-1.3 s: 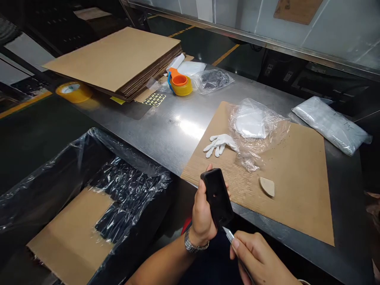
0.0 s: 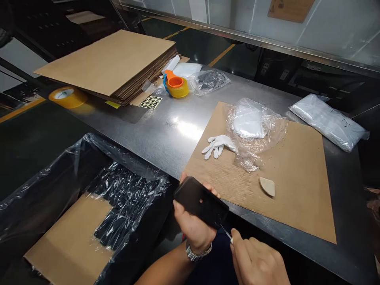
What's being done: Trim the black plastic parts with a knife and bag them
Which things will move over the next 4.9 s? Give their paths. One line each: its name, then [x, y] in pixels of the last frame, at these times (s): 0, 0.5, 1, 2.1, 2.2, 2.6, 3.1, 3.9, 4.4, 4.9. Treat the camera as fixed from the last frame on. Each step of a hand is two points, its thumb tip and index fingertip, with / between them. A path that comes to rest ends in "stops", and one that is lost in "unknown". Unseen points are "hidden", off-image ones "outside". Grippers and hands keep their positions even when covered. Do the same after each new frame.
black plastic Bosch housing: [201, 203] [198, 206] [203, 202] [212, 203] [212, 203] [213, 205] [217, 203] [220, 200] [229, 208] [237, 217]
white-handled trimming knife: [232, 242] [229, 243] [231, 238] [246, 234] [246, 234] [246, 234] [250, 233] [246, 235] [292, 193] [300, 197]
left hand: [177, 195]/[182, 172] [173, 201]/[178, 178] [179, 195]/[185, 174] [196, 184]/[206, 171] [196, 184]/[205, 171] [197, 186]/[205, 172] [204, 181]/[211, 171] [207, 185]/[212, 172] [225, 184]/[239, 195] [237, 195]/[241, 208]
right hand: [239, 241]/[232, 233] [240, 242]/[231, 233] [243, 246]/[233, 229] [248, 239]/[243, 223] [248, 239]/[243, 223] [248, 239]/[244, 225] [253, 234]/[249, 232] [241, 229]/[243, 248] [289, 192]/[285, 191] [229, 250]/[224, 238]

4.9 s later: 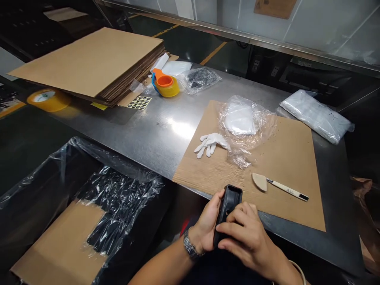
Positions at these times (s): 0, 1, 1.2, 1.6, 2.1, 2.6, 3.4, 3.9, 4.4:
black plastic Bosch housing: [227, 212] [231, 227] [230, 223] [233, 230] [243, 214] [250, 219] [250, 222] [249, 224] [250, 225]
left hand: [228, 191]/[231, 203] [227, 197]/[244, 209] [227, 195]/[237, 192] [229, 198]/[246, 213] [246, 210]/[244, 189] [243, 233]/[247, 207] [243, 240]/[250, 215] [242, 242]/[250, 218] [242, 246]/[251, 219]
right hand: [219, 244]/[214, 234] [245, 203]/[241, 192] [236, 229]/[233, 211] [241, 205]/[242, 223] [244, 215]/[248, 187] [259, 195]/[253, 190] [258, 202]/[257, 193] stops

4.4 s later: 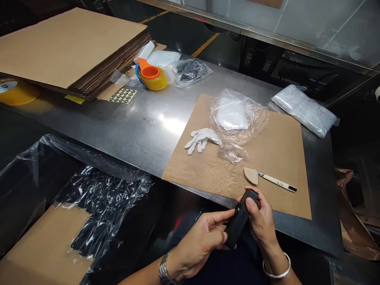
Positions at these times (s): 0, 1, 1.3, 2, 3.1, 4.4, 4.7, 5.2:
black plastic Bosch housing: [240, 219] [241, 221] [237, 221] [231, 237] [229, 238] [228, 239] [229, 239] [231, 236]
left hand: [232, 239]/[241, 213] [237, 237]/[240, 215] [236, 244]/[238, 210] [232, 253]/[241, 222] [230, 251]/[235, 221] [229, 250]/[235, 223] [229, 253]/[235, 224] [226, 252]/[235, 219]
right hand: [247, 198]/[246, 189] [250, 199]/[246, 192] [252, 200]/[247, 191] [237, 229]/[238, 226] [236, 229]/[237, 225] [235, 230]/[236, 227] [235, 231]/[236, 227] [242, 230]/[237, 226]

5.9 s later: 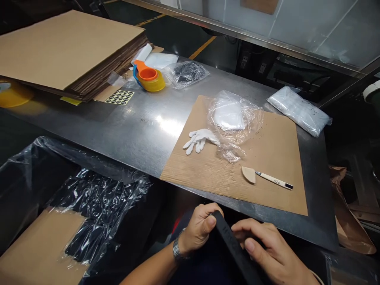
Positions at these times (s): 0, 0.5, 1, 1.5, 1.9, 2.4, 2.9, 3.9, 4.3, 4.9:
black plastic Bosch housing: [234, 245] [228, 252] [230, 255] [230, 254] [229, 253] [234, 246] [244, 217] [241, 217] stops
left hand: [216, 218]/[219, 227] [221, 231]/[220, 236] [223, 234]/[221, 241] [224, 233]/[221, 240] [224, 232]/[221, 240] [218, 223]/[221, 230] [230, 249]/[231, 218] [234, 254]/[234, 226] [231, 245]/[234, 228] [230, 216]/[237, 215]
right hand: [241, 245]/[229, 233] [238, 258]/[228, 238] [240, 260]/[230, 252] [241, 260]/[231, 243] [240, 258]/[230, 248] [248, 238]/[240, 232] [252, 216]/[254, 191] [244, 193]/[245, 177] [242, 191]/[242, 178] [242, 196]/[242, 181]

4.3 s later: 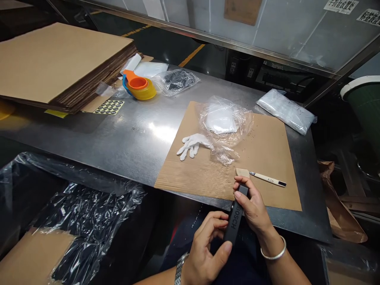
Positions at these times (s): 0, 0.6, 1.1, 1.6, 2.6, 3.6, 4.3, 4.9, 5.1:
black plastic Bosch housing: [235, 216] [235, 218] [236, 219] [219, 205] [204, 226] [213, 219] [212, 223] [206, 221] [209, 222]
beige wedge-shaped pad: [243, 173] [243, 173] [243, 173] [243, 174] [214, 219] [239, 174] stops
left hand: [228, 246]/[230, 229] [226, 218]/[233, 216] [229, 226]/[233, 214] [214, 208]/[217, 199] [214, 224]/[218, 223] [208, 218]/[210, 212] [206, 219]/[210, 216] [206, 233]/[212, 210] [200, 228]/[214, 214]
right hand: [236, 192]/[236, 179] [236, 196]/[235, 182] [236, 195]/[235, 183] [248, 178]/[241, 176] [225, 232]/[208, 211] [222, 239]/[215, 219] [222, 234]/[212, 220] [227, 217]/[213, 210] [227, 218]/[210, 212]

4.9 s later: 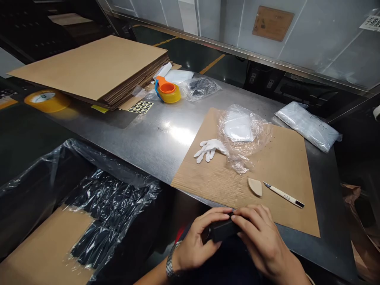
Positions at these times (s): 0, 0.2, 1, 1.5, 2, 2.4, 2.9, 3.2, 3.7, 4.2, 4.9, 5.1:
black plastic Bosch housing: [224, 230] [226, 231] [227, 243] [220, 252] [224, 261] [224, 263] [224, 264] stops
white-handled trimming knife: [284, 195] [284, 195] [279, 193] [265, 232] [249, 248] [241, 246] [239, 247] [239, 249] [239, 251] [240, 245] stops
left hand: [222, 242]/[229, 219] [219, 236]/[231, 223] [211, 223]/[216, 226] [219, 218]/[220, 236] [227, 227]/[226, 246] [228, 229]/[225, 248] [228, 231]/[226, 249] [229, 232]/[226, 251] [230, 231]/[226, 251] [230, 229]/[227, 250] [229, 223]/[227, 249] [230, 224]/[228, 249]
right hand: [244, 229]/[231, 220] [244, 230]/[227, 221] [279, 194]/[279, 194] [260, 240]/[252, 214] [249, 251]/[241, 253] [241, 243]/[249, 262] [239, 245]/[248, 263] [239, 247]/[248, 265] [238, 247]/[248, 267] [240, 242]/[252, 264] [240, 240]/[249, 258] [239, 240]/[249, 257]

